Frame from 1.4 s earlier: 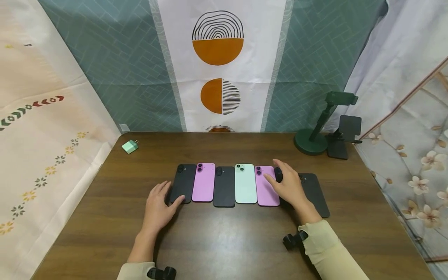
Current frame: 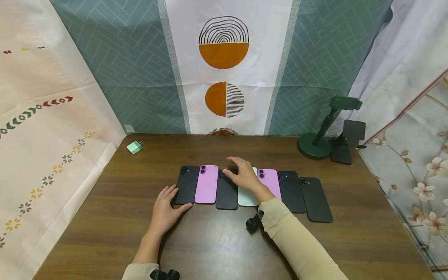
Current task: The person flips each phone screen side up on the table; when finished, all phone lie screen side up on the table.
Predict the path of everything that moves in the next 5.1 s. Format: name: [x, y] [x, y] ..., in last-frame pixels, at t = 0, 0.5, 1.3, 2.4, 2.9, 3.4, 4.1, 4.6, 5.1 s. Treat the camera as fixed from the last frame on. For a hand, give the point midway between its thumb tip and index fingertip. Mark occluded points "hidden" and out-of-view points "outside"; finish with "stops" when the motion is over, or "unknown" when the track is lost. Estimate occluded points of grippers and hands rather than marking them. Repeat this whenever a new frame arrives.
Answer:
left hand: [182, 197] [181, 196] [181, 196] [181, 194] [182, 192] [180, 189] [175, 188] [174, 189] [172, 190]
right hand: [223, 165] [209, 164] [193, 170] [191, 168] [191, 166] [188, 166] stops

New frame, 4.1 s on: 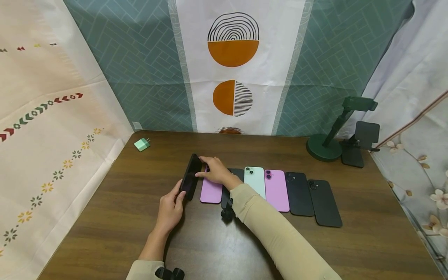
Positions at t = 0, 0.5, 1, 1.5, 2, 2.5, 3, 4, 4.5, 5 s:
left hand: [181, 186] [180, 188] [178, 188] [179, 192] [181, 193] [183, 190] [195, 191] [212, 197] stops
right hand: [195, 166] [194, 167] [194, 167] [194, 168] [196, 168] [202, 165] [216, 163] [219, 170] [218, 171] [222, 168]

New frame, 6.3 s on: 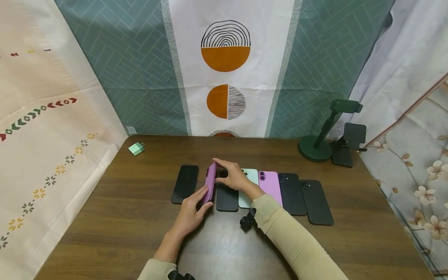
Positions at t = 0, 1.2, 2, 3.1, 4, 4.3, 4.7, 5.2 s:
left hand: [209, 196] [202, 192] [199, 192] [201, 199] [214, 199] [220, 200] [225, 201] [232, 203]
right hand: [212, 170] [210, 172] [211, 172] [210, 174] [230, 171] [232, 173] stops

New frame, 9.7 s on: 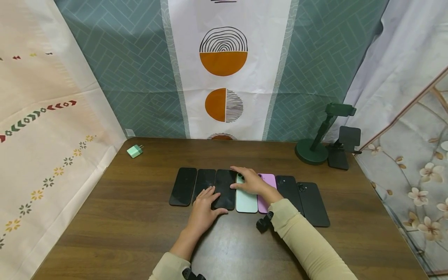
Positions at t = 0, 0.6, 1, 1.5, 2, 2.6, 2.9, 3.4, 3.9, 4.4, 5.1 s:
left hand: [222, 203] [224, 200] [232, 200] [240, 201] [249, 204] [249, 203] [249, 203] [252, 202] [250, 199] [249, 197] [245, 194]
right hand: [228, 177] [232, 174] [244, 172] [249, 177] [249, 179] [252, 177] [252, 178] [252, 176] [250, 175] stops

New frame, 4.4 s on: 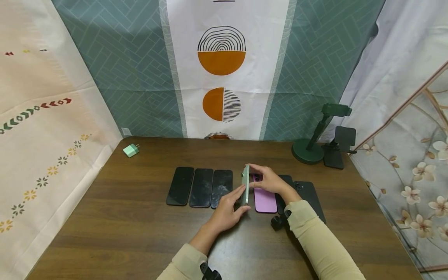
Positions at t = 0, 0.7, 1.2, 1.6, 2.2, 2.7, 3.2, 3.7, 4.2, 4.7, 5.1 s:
left hand: [246, 196] [243, 193] [240, 197] [239, 200] [242, 200] [255, 201] [266, 205] [268, 204] [268, 204] [269, 202] [269, 200]
right hand: [245, 175] [245, 176] [245, 177] [245, 178] [250, 174] [265, 175] [267, 178] [267, 179] [268, 177] [272, 175] [270, 173]

